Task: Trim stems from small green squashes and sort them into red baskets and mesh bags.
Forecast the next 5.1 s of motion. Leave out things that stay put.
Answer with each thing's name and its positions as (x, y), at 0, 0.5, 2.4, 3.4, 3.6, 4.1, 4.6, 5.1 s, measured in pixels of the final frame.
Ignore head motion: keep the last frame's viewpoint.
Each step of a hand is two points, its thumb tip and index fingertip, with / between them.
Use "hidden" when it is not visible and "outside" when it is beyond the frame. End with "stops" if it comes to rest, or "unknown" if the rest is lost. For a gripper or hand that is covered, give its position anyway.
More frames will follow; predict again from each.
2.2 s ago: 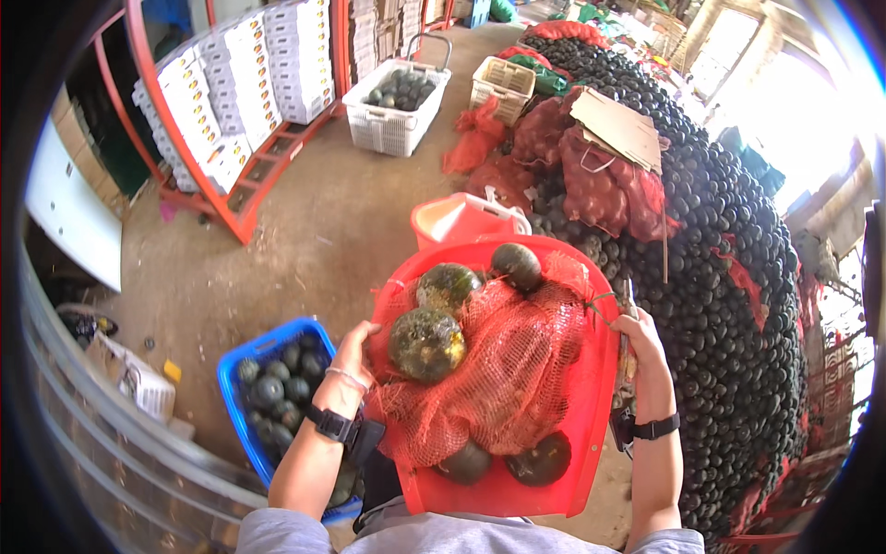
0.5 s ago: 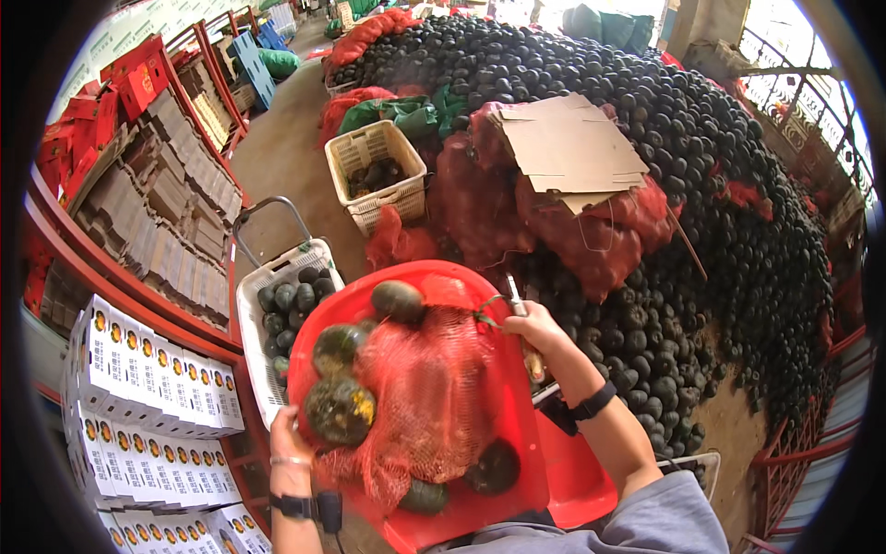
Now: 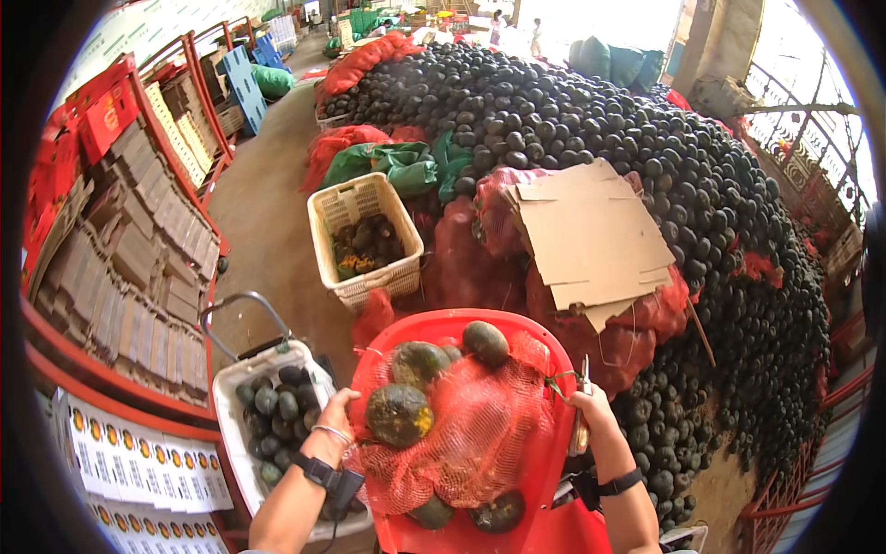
red plastic scoop basket: (464, 432) (447, 280) (369, 176) (367, 278) (363, 278) (353, 274) (351, 288) (343, 273)
metal pruning shears: (583, 399) (544, 300) (487, 445) hidden hidden hidden hidden (319, 509)
red mesh netting with spoiled squashes: (454, 422) (453, 307) (351, 243) stops
left hand: (359, 386)/(372, 383) (387, 246)/(394, 252) (359, 176)/(362, 177) (357, 285)/(364, 277) (352, 283)/(358, 276) (348, 282)/(347, 276) (334, 299)/(337, 289) (323, 256)/(329, 254)
right hand: (570, 392)/(572, 386) (533, 288)/(537, 287) (482, 436)/(485, 441) (467, 443)/(472, 443) (468, 448)/(475, 448) (435, 461)/(444, 463) (389, 497)/(399, 501) (324, 499)/(337, 508)

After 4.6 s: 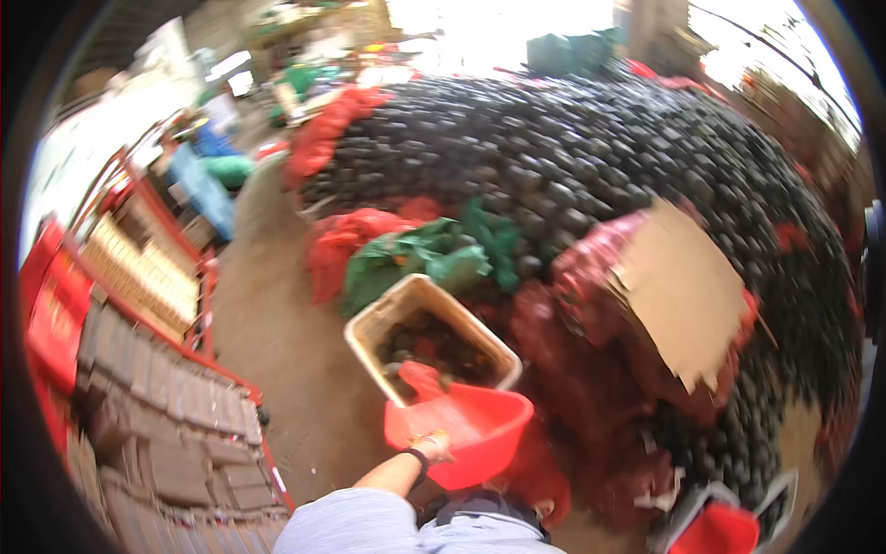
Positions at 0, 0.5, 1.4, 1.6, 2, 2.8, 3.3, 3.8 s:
red plastic scoop basket: (461, 434) (467, 438) (659, 479) (695, 485) (755, 493) hidden hidden hidden
left hand: (452, 455)/(444, 439) (438, 435)/(441, 427) (651, 467)/(654, 458) (695, 471)/(697, 464) (762, 479)/(764, 473) unknown

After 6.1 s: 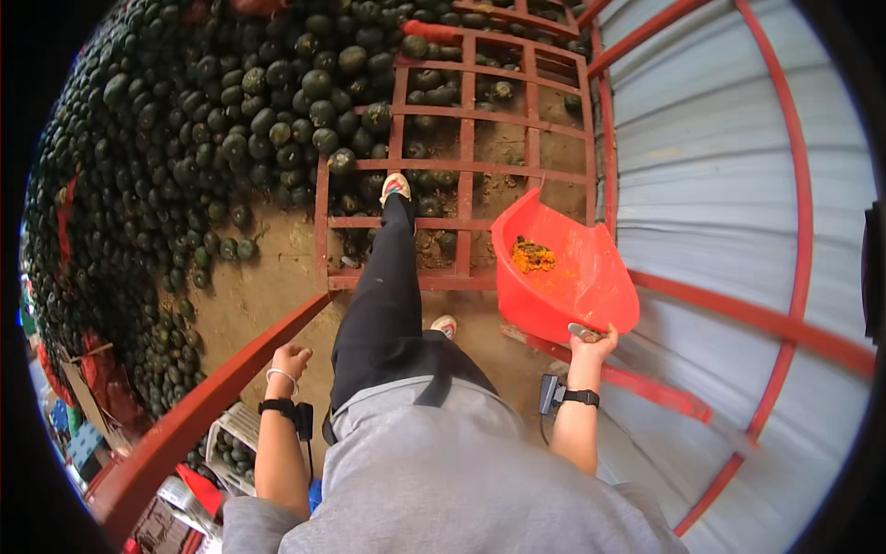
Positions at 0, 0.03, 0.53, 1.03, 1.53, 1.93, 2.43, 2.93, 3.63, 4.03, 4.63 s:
red plastic scoop basket: (563, 270) (564, 265) (606, 180) (608, 105) (600, 19) outside outside outside outside outside outside
metal pruning shears: (584, 332) (587, 329) (634, 261) (648, 161) (647, 62) outside outside outside outside outside outside
left hand: (309, 346)/(306, 351) (308, 340)/(305, 344) (239, 207)/(239, 210) (260, 141)/(259, 147) (320, 91)/(318, 97) (379, 25)/(377, 31) outside outside outside outside outside
right hand: (612, 320)/(608, 310) (613, 314)/(609, 305) (665, 243)/(655, 235) (670, 141)/(661, 141) (662, 46)/(654, 47) outside outside outside outside outside outside

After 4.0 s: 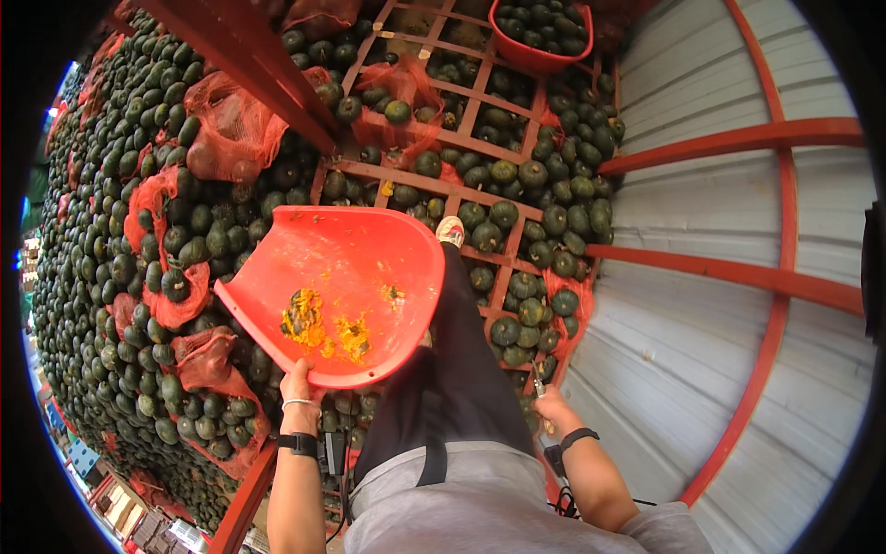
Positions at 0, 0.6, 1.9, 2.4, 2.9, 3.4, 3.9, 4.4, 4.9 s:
red plastic scoop basket: (339, 294) (436, 100) outside outside outside outside outside outside outside
metal pruning shears: (541, 391) (569, 299) hidden (590, 115) (558, 72) outside outside outside outside
left hand: (309, 356)/(310, 354) (353, 197)/(354, 199) (383, 41)/(378, 51) (384, 26)/(380, 35) (376, 17)/(374, 22) outside outside outside outside
right hand: (536, 395)/(540, 391) (558, 303)/(561, 298) (557, 122)/(557, 127) (580, 115)/(585, 120) (553, 69)/(559, 75) outside outside outside outside

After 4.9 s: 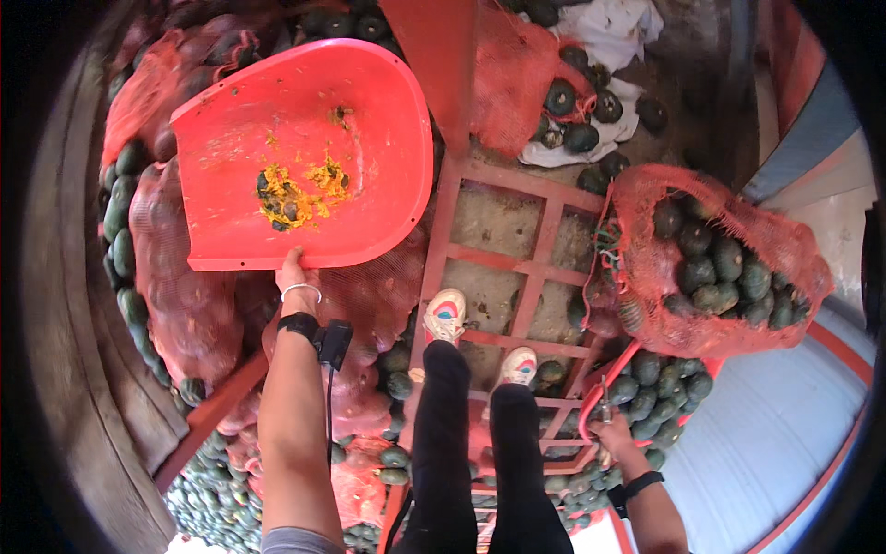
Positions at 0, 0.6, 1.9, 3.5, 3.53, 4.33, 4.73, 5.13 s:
red plastic scoop basket: (305, 155) (323, 144) (364, 107) (720, 229) stops
metal pruning shears: (605, 413) (550, 424) (573, 410) (644, 354) (648, 352) (649, 339) (686, 356) (681, 334)
small green squash: hidden hidden hidden (709, 225) (709, 225) (653, 192) (631, 224) (609, 255)
left hand: (298, 243)/(293, 241) (305, 225)/(305, 226) (341, 157)/(340, 164) (623, 190)/(636, 162) (623, 195)/(637, 167) (712, 251)/(708, 259) (692, 284)/(677, 300) (686, 292)/(667, 311)
right hand: (592, 420)/(599, 408) (534, 426)/(545, 420) (548, 405)/(559, 398) (644, 361)/(637, 352) (647, 361)/(641, 352) (637, 345)/(645, 346) (674, 331)/(663, 346) (652, 306)/(658, 334)

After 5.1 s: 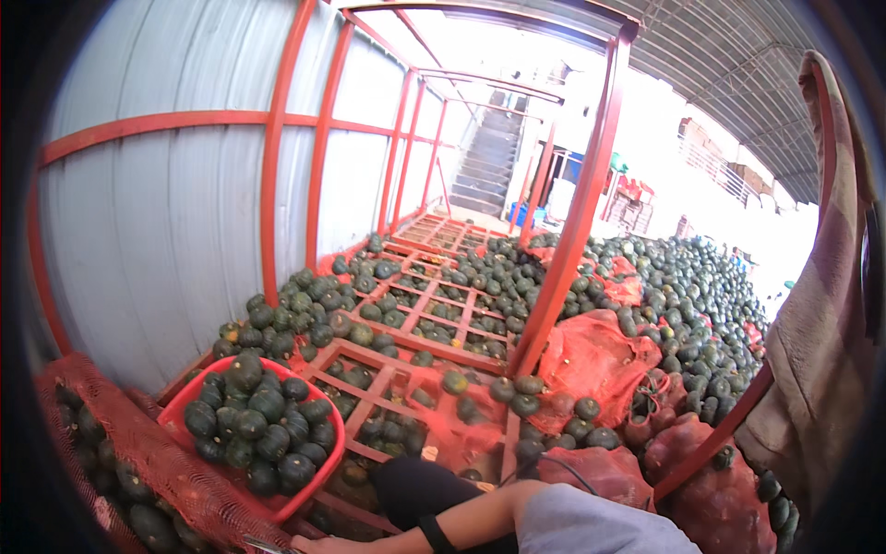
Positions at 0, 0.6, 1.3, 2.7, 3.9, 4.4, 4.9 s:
metal pruning shears: (270, 546) (353, 509) (354, 442) outside (238, 361) (241, 416) hidden
small green squash: hidden hidden outside outside (233, 375) (231, 388) (231, 388)
striped green squash: (155, 521) (155, 521) (155, 521) (155, 521) (155, 521) outside (316, 418)
right hand: outside/(297, 550) (361, 535)/(358, 536) (353, 456)/(337, 444) (253, 539)/(223, 544) (245, 377)/(233, 348) (254, 439)/(234, 417) (304, 399)/(302, 403)

